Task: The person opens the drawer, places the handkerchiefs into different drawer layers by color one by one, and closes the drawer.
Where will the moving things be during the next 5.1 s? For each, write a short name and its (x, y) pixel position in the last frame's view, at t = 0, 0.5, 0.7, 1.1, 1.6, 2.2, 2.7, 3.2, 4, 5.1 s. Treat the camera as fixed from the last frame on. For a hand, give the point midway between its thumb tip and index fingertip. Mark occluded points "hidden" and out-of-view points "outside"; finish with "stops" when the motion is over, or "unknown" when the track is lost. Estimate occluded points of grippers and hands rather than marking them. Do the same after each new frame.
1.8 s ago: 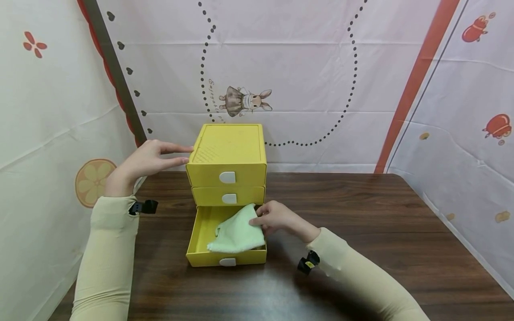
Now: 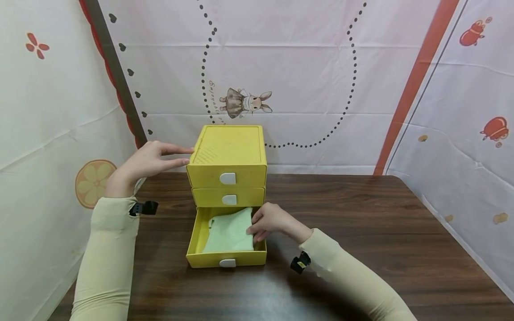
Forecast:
right hand: (244, 234) (246, 228) (247, 226) (248, 229) (244, 240) (239, 256) (236, 269) (231, 275) (230, 276) (231, 263)

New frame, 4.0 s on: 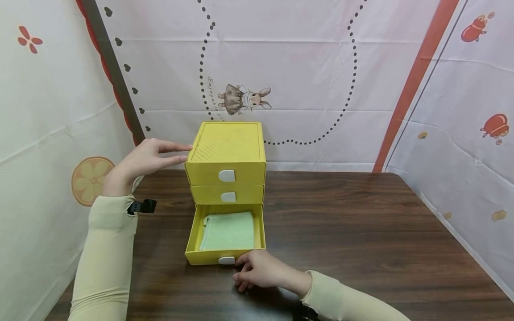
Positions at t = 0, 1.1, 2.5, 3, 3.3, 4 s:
yellow drawer with white handle: (226, 240) (228, 232) (229, 220) (228, 216) stops
right hand: (229, 274) (230, 261) (230, 232) (230, 227) (230, 225) (229, 221)

